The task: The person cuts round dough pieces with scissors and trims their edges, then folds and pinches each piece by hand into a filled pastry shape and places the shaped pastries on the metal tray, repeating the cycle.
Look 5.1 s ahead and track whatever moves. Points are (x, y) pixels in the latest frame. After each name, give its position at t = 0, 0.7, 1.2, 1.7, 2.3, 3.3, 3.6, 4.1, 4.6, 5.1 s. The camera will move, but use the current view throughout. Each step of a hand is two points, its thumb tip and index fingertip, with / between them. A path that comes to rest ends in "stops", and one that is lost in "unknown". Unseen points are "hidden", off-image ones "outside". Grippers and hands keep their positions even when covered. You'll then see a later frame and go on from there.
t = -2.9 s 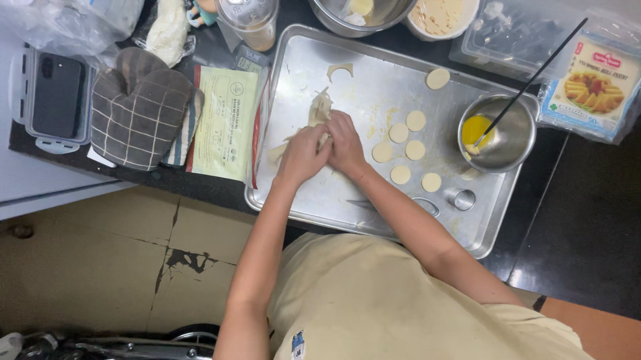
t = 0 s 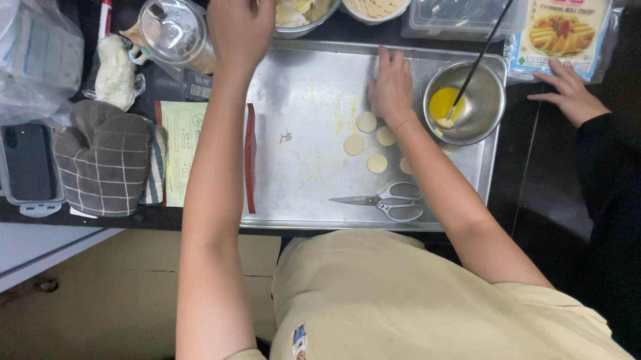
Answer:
round dough piece: (385, 68) (385, 68) (385, 68) (367, 82) (351, 175) (343, 157) (337, 160) (327, 164) (317, 167) (292, 181)
round dough piece: (367, 122) (367, 122) (367, 122) (367, 122) (367, 122) (367, 122) (367, 122) (367, 122) (367, 122) (329, 171)
left hand: (280, 10)/(270, 21) (286, 178)/(290, 161) (261, 30)/(262, 24) outside (348, 192)/(346, 179) (343, 152)/(342, 141) (358, 156)/(354, 140) (380, 181)/(380, 158) (307, 154)/(316, 151) (281, 171)/(285, 160)
right hand: (370, 80)/(381, 47) (271, 93)/(253, 73) (353, 96)/(349, 91) (358, 87)/(365, 66) (358, 192)/(360, 181) (397, 157)/(398, 146) (407, 179)/(411, 159) (382, 142)/(391, 124) (373, 119)/(387, 97) (320, 167)/(317, 151)

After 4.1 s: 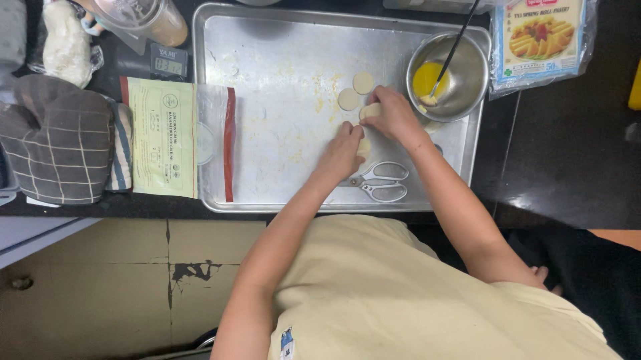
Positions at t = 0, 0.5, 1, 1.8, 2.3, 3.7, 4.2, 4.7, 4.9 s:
round dough piece: (305, 141) (295, 145) (269, 158) (291, 152) (216, 157) hidden hidden (286, 171) (294, 185)
round dough piece: (348, 99) (348, 99) (308, 151) hidden hidden hidden hidden hidden hidden
green zip bag with red trim: (177, 138) (177, 138) (177, 138) (168, 143) (153, 156) (179, 141) (183, 136) (174, 160) (174, 160)
left hand: (362, 161)/(361, 137) (284, 132)/(295, 130) (257, 150)/(261, 139) (214, 152)/(206, 146) (176, 167)/(174, 165) (190, 165)/(188, 165) (190, 161)/(188, 161) (297, 183)/(286, 169) (309, 201)/(299, 193)
right hand: (364, 119)/(373, 100) (353, 94)/(368, 71) (299, 146)/(295, 129) (282, 136)/(274, 133) (204, 148)/(204, 144) (197, 158)/(202, 156) (202, 169)/(206, 166) (307, 186)/(299, 171) (321, 201)/(317, 192)

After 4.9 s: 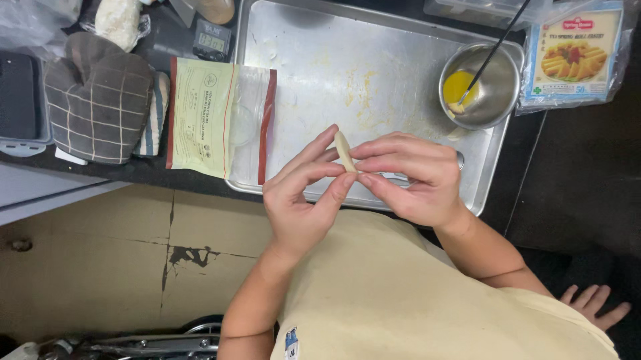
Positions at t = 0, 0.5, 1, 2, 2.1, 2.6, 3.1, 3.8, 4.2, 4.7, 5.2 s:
round dough piece: (345, 151) (347, 154) (354, 154) (343, 163) (341, 164) (343, 164) (345, 169) (347, 166) (347, 164) stops
left hand: (350, 173)/(342, 164) (349, 183)/(343, 165) (342, 176)/(336, 160) (348, 186)/(335, 170) (349, 186)/(337, 171) (348, 189)/(340, 173) stops
right hand: (363, 174)/(362, 164) (368, 176)/(362, 166) (368, 176)/(375, 154) (366, 182)/(361, 172) (366, 182)/(358, 173) (367, 185)/(357, 176) (365, 189)/(358, 182) (368, 190)/(361, 178) (368, 188)/(362, 178) (365, 187)/(359, 179) (369, 185)/(364, 175)

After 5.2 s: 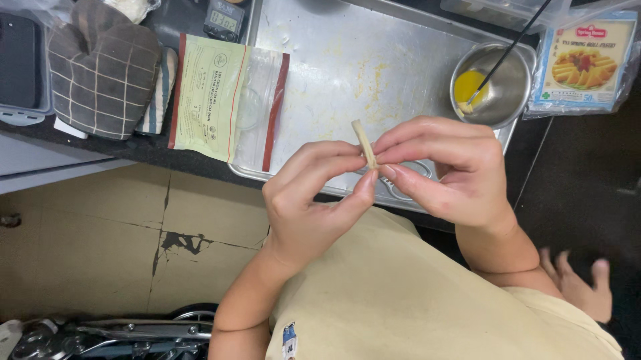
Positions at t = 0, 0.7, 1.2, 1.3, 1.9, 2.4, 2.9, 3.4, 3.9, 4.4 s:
left hand: (369, 173)/(361, 157) (364, 168)/(359, 153) (365, 168)/(360, 155) (365, 170)/(360, 155) (365, 171)/(361, 159) (371, 182)/(366, 168) (366, 175)/(359, 160) (371, 168)/(364, 154) (362, 169)/(360, 155) (359, 152)/(359, 145)
right hand: (386, 170)/(382, 159) (383, 166)/(380, 154) (381, 168)/(378, 157) (381, 168)/(378, 157) (383, 168)/(384, 158) (384, 182)/(388, 160) (376, 172)/(382, 151) (372, 158)/(385, 151) (374, 170)/(388, 136) (387, 135)/(392, 130)

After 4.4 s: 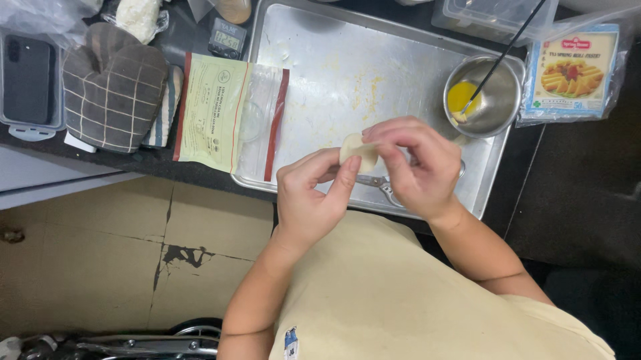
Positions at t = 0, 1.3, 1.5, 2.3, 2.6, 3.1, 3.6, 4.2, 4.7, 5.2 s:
round dough piece: (358, 153) (347, 146) (348, 148) (357, 143) (373, 127) (357, 130) (367, 145) (364, 153) (363, 160) (363, 163)
left hand: (355, 159)/(355, 152) (341, 142)/(342, 133) (337, 138)/(340, 133) (358, 148)/(356, 148) (354, 150)/(356, 130) (355, 154)/(353, 139) (368, 174)/(364, 162) (368, 181)/(363, 172) (371, 186)/(366, 176) (371, 190)/(364, 179)
right hand: (380, 142)/(385, 137) (354, 146)/(354, 142) (361, 138)/(353, 139) (362, 136)/(358, 137) (378, 120)/(371, 113) (367, 151)/(369, 135) (378, 167)/(383, 159) (380, 175)/(382, 165) (379, 180)/(382, 171) (381, 184)/(382, 173)

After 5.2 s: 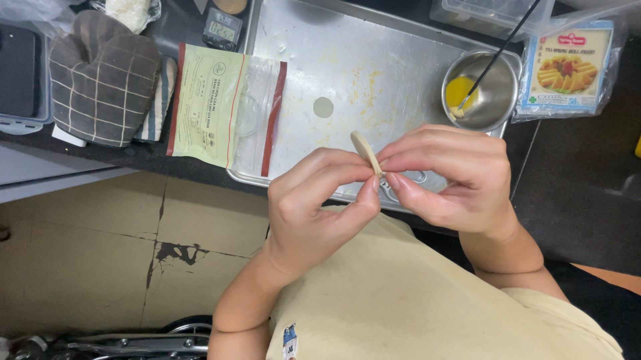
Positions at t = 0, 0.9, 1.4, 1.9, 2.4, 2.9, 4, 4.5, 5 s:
round dough piece: (367, 153) (365, 140) (369, 139) (362, 142) (333, 142) (303, 141) (328, 121) (340, 138) (344, 149)
thin translucent pastry circle: hidden hidden hidden hidden (382, 102) (352, 118) hidden (359, 104) (359, 104)
left hand: (375, 180)/(368, 169) (374, 171)/(365, 154) (359, 158)/(355, 152) (357, 161)/(352, 156) (326, 148)/(322, 152) (297, 145)/(296, 148) (327, 133)/(325, 136) (346, 154)/(345, 145) (353, 169)/(349, 161)
right hand: (385, 174)/(386, 163) (382, 163)/(387, 151) (392, 159)/(397, 135) (378, 149)/(380, 127) (399, 90)/(379, 91) (353, 117)/(354, 113) (346, 140)/(347, 132) (363, 154)/(358, 144) (368, 164)/(366, 157)

